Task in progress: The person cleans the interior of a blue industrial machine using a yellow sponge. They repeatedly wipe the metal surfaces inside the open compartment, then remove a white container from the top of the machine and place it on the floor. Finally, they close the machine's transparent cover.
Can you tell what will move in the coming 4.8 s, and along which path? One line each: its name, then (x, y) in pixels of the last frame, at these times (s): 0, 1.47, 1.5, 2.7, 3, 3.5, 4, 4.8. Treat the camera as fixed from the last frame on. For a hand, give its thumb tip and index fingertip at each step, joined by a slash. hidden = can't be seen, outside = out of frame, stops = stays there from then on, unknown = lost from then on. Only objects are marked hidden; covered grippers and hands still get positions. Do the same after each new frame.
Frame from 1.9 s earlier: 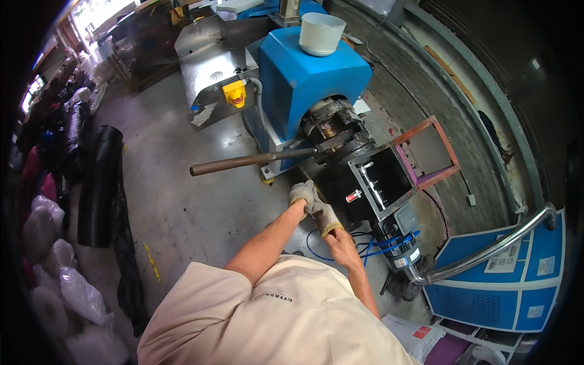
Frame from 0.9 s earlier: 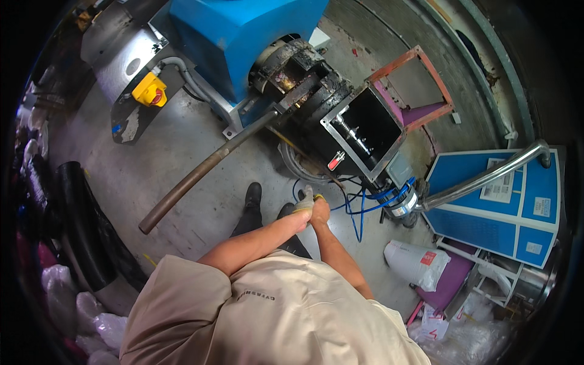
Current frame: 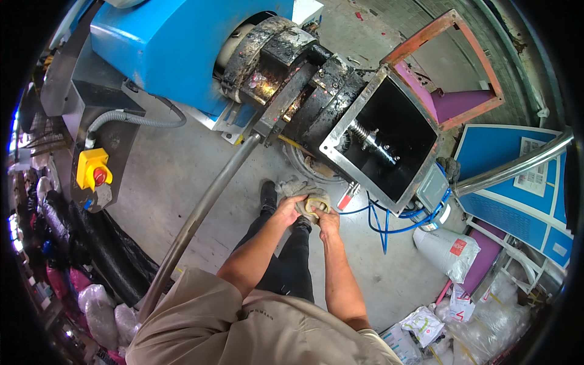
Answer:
grey work gloves with yellow cuffs: (309, 203) hidden hidden (310, 170) (310, 170) (310, 170) (310, 170) hidden
white plastic container: (123, 3) outside outside (266, 193) (278, 166) (274, 156) stops
right hand: (312, 205)/(316, 201) (352, 253)/(350, 256) (350, 256)/(348, 258) (298, 283)/(313, 274) (306, 272)/(322, 263) (306, 267)/(322, 261) (418, 233)/(421, 232) (499, 109)/(494, 99)

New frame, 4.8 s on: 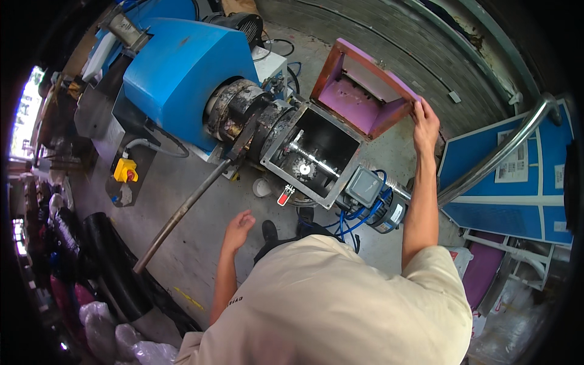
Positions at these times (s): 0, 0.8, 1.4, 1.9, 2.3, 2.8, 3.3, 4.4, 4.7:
purple-framed transparent machine cover: (365, 89) (328, 137) (329, 139) (330, 140) (326, 122) (331, 123) (332, 137) (329, 135) (329, 132)
red-handled toggle latch: (286, 195) (286, 195) (286, 195) (286, 195) (286, 195) (294, 181) (287, 194) (294, 188) (292, 188)
left hand: (252, 219)/(249, 211) (268, 183)/(268, 183) (266, 152)/(255, 145) (263, 152)/(258, 152) (272, 137)/(266, 142) (277, 136)/(269, 143) (273, 150)/(258, 157) stops
right hand: (417, 103)/(415, 96) (338, 212)/(330, 198) (342, 204)/(347, 202) (334, 202)/(333, 204) (304, 199)/(299, 206) (291, 174)/(285, 174) (289, 196)/(290, 197) (293, 182)/(293, 188) (286, 187)/(288, 191)

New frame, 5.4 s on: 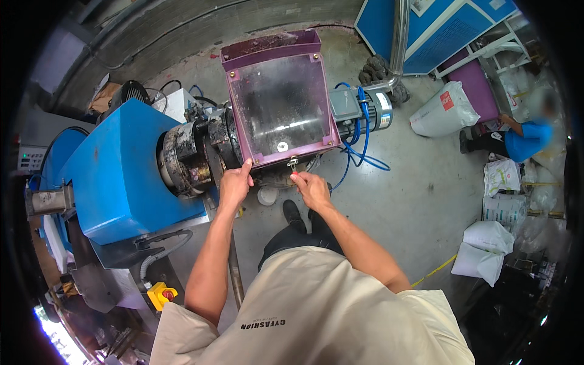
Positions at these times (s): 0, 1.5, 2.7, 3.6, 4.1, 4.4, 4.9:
left hand: (250, 160)/(248, 186) (249, 158)/(244, 181) (223, 268)/(202, 233) outside outside outside outside
right hand: (294, 176)/(297, 183) (335, 202)/(341, 209) (371, 239)/(369, 243) (363, 273)/(361, 274) (342, 293)/(341, 294) (325, 300)/(326, 300) (309, 293)/(309, 288)

